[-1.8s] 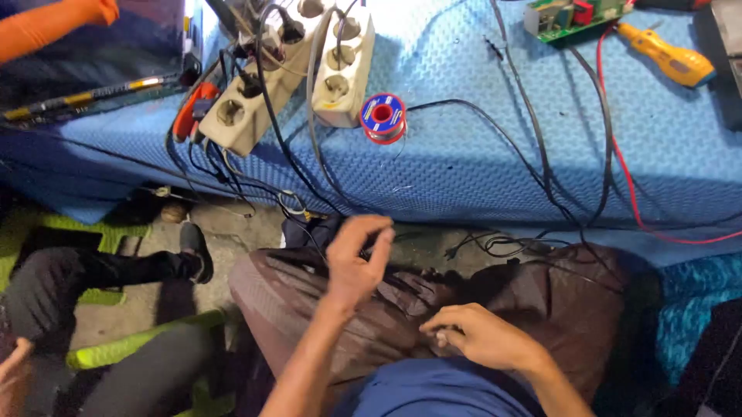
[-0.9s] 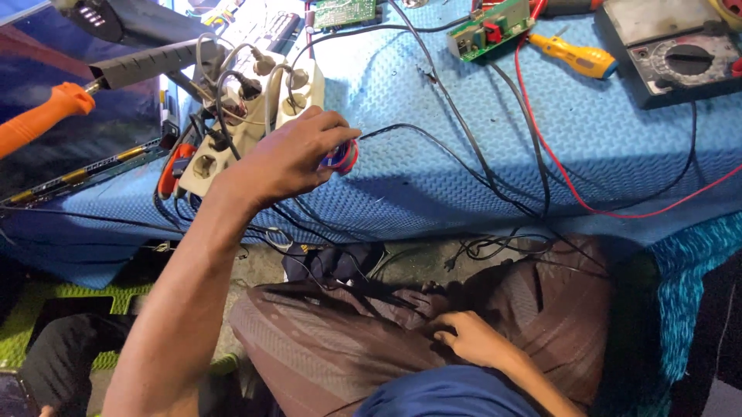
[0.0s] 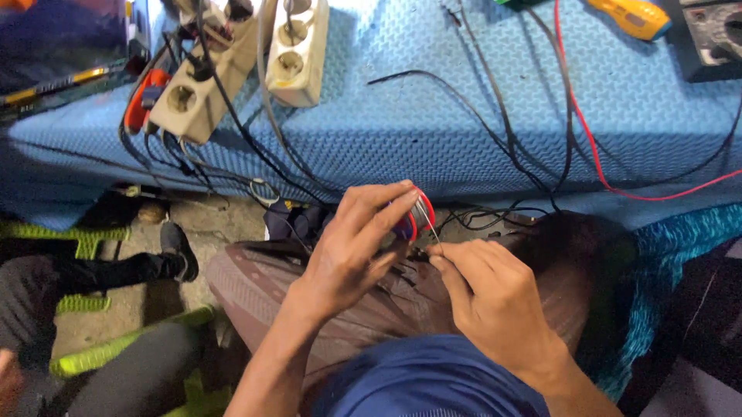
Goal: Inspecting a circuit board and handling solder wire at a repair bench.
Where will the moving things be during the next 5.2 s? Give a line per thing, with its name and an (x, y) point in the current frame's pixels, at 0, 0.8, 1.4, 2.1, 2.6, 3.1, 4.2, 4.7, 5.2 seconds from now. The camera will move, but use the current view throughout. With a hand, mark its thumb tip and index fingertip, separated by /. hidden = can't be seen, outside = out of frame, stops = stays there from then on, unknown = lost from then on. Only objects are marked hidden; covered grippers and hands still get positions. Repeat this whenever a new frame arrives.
red solder wire spool with blue label: (415, 213) (382, 217) (409, 244) (380, 256) (397, 262) (421, 280) (412, 269) (416, 266) (431, 266)
left hand: (408, 234)/(413, 197) (398, 241)/(371, 195) (405, 266)/(402, 214) (358, 269)/(382, 218) (382, 276)/(397, 226) (407, 292)/(422, 247) (414, 289)/(409, 246) (421, 287)/(410, 243) (437, 289)/(426, 242)
right hand: (438, 261)/(432, 257) (432, 287)/(421, 284) (463, 267)/(436, 250) (451, 290)/(448, 256) (483, 255)/(479, 245) (451, 256)/(451, 246) (456, 271)/(429, 264) (438, 273)/(438, 273) (450, 279)/(454, 259)

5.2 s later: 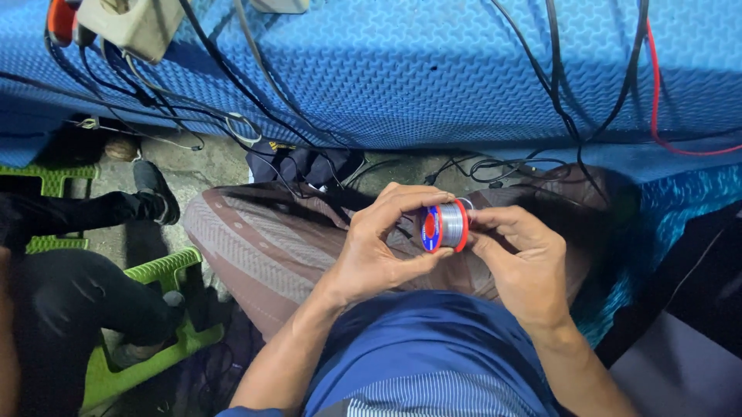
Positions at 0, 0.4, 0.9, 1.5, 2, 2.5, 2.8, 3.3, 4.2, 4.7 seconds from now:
red solder wire spool with blue label: (445, 226) (446, 221) (453, 206) (459, 212) (446, 202) (433, 200) (429, 200) (424, 199) (392, 205) (346, 24)
left hand: (454, 254)/(446, 199) (450, 242)/(444, 196) (425, 229)/(449, 195) (448, 227)/(462, 195) (439, 218)/(451, 195) (410, 219)/(431, 191) (405, 220)/(425, 190) (406, 213)/(423, 183) (380, 218)/(388, 186) (327, 47)/outside
right hand: (462, 239)/(470, 217) (471, 250)/(472, 188) (432, 229)/(478, 172) (434, 216)/(464, 179) (432, 211)/(445, 176) (421, 209)/(428, 166) (419, 213)/(423, 166) (428, 202)/(439, 211) (422, 183)/(441, 205) (496, 19)/outside

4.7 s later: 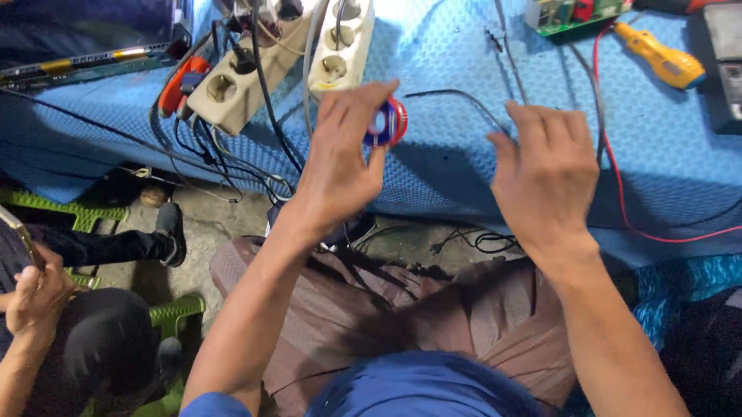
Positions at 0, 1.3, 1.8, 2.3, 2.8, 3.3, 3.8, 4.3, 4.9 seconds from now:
red solder wire spool with blue label: (386, 122) (391, 71) stops
green circuit board with attached power cord: (576, 13) outside outside outside outside outside outside outside outside
left hand: (372, 136)/(395, 81) (543, 59)/outside outside outside outside outside outside outside outside
right hand: (495, 127)/(509, 106) (619, 20)/outside outside outside outside outside outside outside outside

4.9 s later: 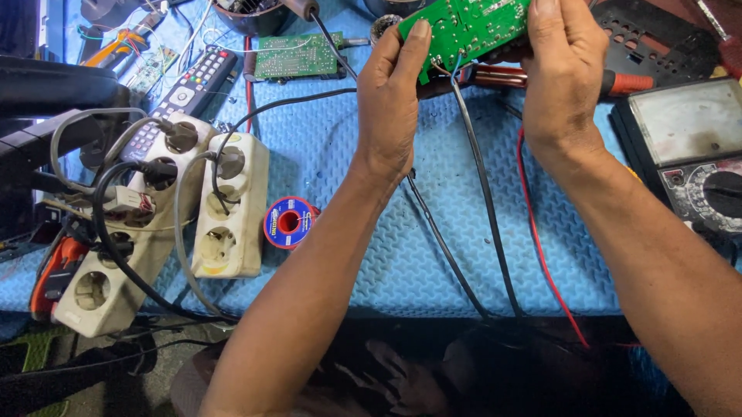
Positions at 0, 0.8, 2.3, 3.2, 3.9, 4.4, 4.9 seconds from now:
green circuit board with attached power cord: (470, 29) (468, 9) (485, 10) (472, 20) (471, 19) (479, 20) (479, 23)
left hand: (421, 29)/(443, 28) (427, 18)/outside (449, 53)/outside (437, 55)/(417, 5) (436, 54)/(417, 5) (438, 56)/(424, 9) (440, 56)/(427, 10)
right hand: outside/(537, 36) outside outside outside/(521, 2) outside/(525, 5) outside/(533, 3) outside/(522, 4)

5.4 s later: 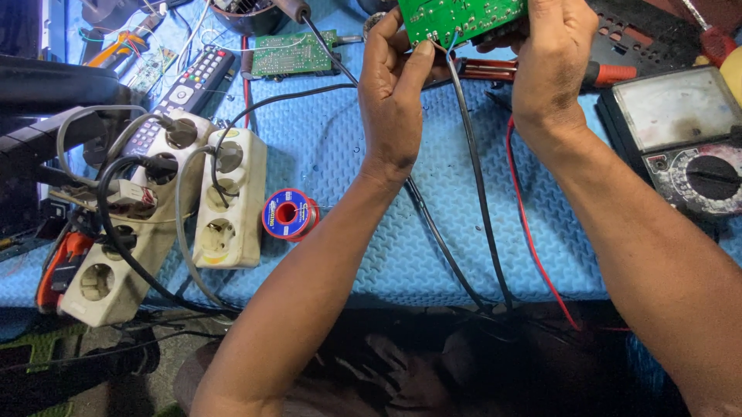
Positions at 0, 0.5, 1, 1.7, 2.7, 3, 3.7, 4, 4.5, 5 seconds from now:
left hand: (425, 44)/(413, 5) (424, 45)/(415, 3) (424, 46)/(412, 6) (419, 54)/(411, 2) (413, 45)/(405, 1) (415, 44)/(403, 1) (415, 50)/(405, 4) (420, 50)/(405, 7) (430, 50)/(416, 8) (432, 50)/(431, 14)
right hand: outside/(518, 19) outside/(515, 14) outside/(534, 27) outside/(551, 29) outside/(548, 33) outside/(551, 35) outside/(553, 33) outside/(559, 33) outside/(547, 24) outside/(560, 31)

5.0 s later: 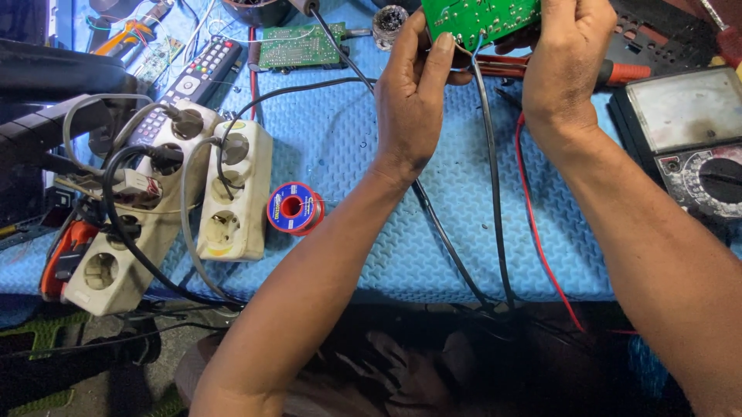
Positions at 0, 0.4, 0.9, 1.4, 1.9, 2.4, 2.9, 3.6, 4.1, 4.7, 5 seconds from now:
green circuit board with attached power cord: (480, 19) (476, 21) (464, 31) stops
left hand: (446, 43)/(445, 6) (453, 43)/(455, 18) (459, 51)/(452, 36) (464, 51)/(455, 40) (463, 53)/(453, 43) (462, 56)/(452, 40) (465, 58)/(453, 39) (478, 66)/(448, 12) (468, 62)/(445, 13) (435, 46)/(447, 25) (429, 47)/(448, 25)
right hand: outside/(577, 26) outside/(576, 27) outside/(548, 31) outside/(551, 31) outside/(545, 35) outside/(544, 35) outside/(546, 36) outside/(553, 38) outside/(556, 37) stops

